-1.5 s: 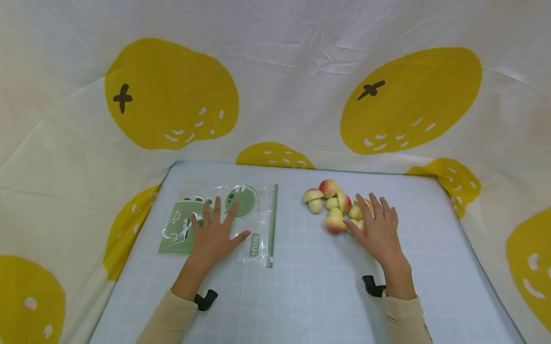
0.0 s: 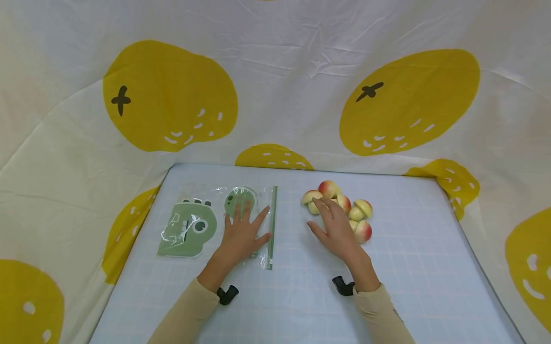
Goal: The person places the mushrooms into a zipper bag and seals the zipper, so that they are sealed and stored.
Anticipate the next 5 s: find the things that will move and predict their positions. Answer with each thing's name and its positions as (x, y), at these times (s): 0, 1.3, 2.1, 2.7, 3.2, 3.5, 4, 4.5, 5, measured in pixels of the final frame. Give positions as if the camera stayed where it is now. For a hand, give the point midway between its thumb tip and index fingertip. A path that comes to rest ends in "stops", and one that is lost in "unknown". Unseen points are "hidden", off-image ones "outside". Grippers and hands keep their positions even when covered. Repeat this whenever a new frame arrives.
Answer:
left hand: (268, 222) (273, 232) (269, 235) (258, 235) (250, 236) stops
right hand: (311, 213) (284, 222) (271, 226) unknown

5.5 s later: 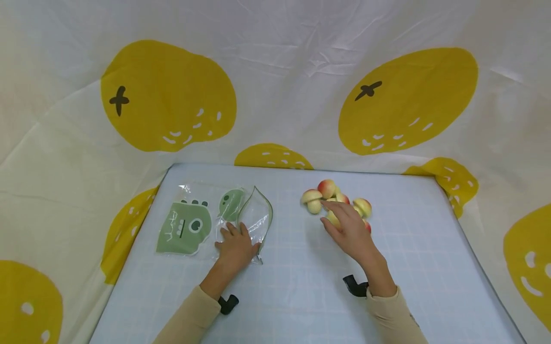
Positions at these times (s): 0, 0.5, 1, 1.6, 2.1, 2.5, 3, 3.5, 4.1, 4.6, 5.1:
yellow toy mushroom with red-tipped cap: (368, 227) (368, 227) (368, 227) (368, 227) (359, 229) (359, 228) (361, 227) (365, 219) (351, 209) (331, 198) (313, 195)
right hand: (322, 214) (356, 216) (373, 216) (368, 223) (363, 227) (363, 228) (368, 228) (372, 221) (356, 209) (337, 200) (319, 196)

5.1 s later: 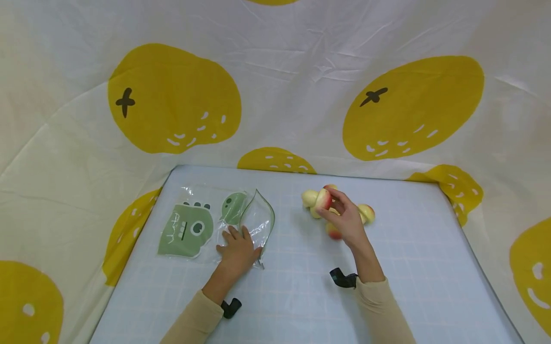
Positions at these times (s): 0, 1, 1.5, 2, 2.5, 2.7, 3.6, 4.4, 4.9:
yellow toy mushroom with red-tipped cap: (318, 200) (279, 204) (265, 213) (264, 212) (263, 212) (262, 212) (252, 210) hidden hidden
right hand: (322, 200) (281, 206) (267, 214) (265, 212) (267, 211) (267, 211) (257, 213) (255, 209) (273, 210)

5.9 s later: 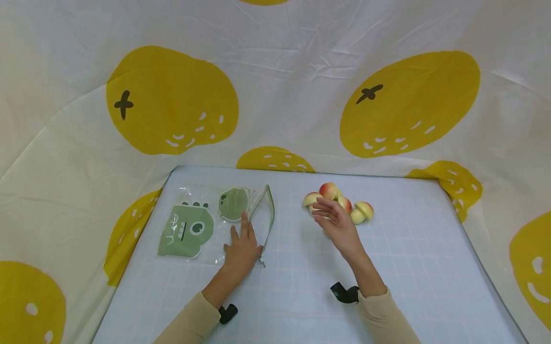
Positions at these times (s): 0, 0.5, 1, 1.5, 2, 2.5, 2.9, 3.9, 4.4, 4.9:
yellow toy mushroom with red-tipped cap: (362, 212) (362, 212) (362, 212) (362, 212) (362, 212) (360, 213) (360, 212) (365, 211) (361, 206) (343, 204)
right hand: (316, 210) (350, 200) (368, 198) (376, 201) (371, 204) (366, 207) (366, 207) (371, 209) (368, 202) (349, 199)

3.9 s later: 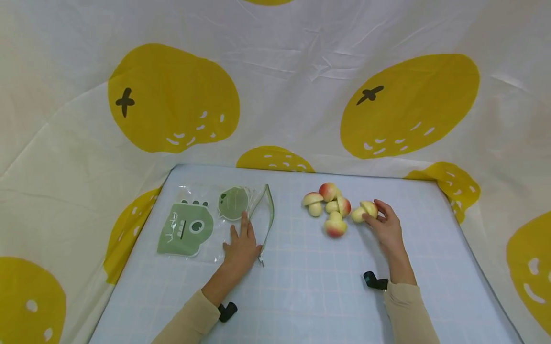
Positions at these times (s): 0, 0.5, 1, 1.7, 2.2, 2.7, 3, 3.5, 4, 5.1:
yellow toy mushroom with red-tipped cap: (365, 211) (362, 205) (344, 203) (313, 203) (289, 203) (271, 210) (267, 212) (261, 212) (263, 213) (252, 200)
right hand: (370, 209) (367, 202) (348, 199) (315, 198) (291, 200) (270, 206) (266, 207) (260, 206) (269, 212) (255, 208)

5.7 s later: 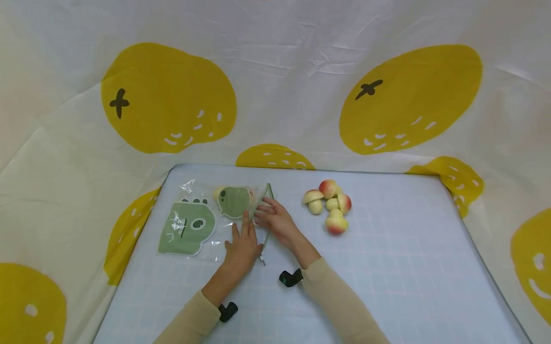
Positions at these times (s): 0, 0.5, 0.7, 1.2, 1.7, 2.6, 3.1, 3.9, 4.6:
right hand: (259, 207) (275, 205) (282, 205) (304, 204) (321, 205) (347, 213) (346, 217) (341, 218) (340, 220)

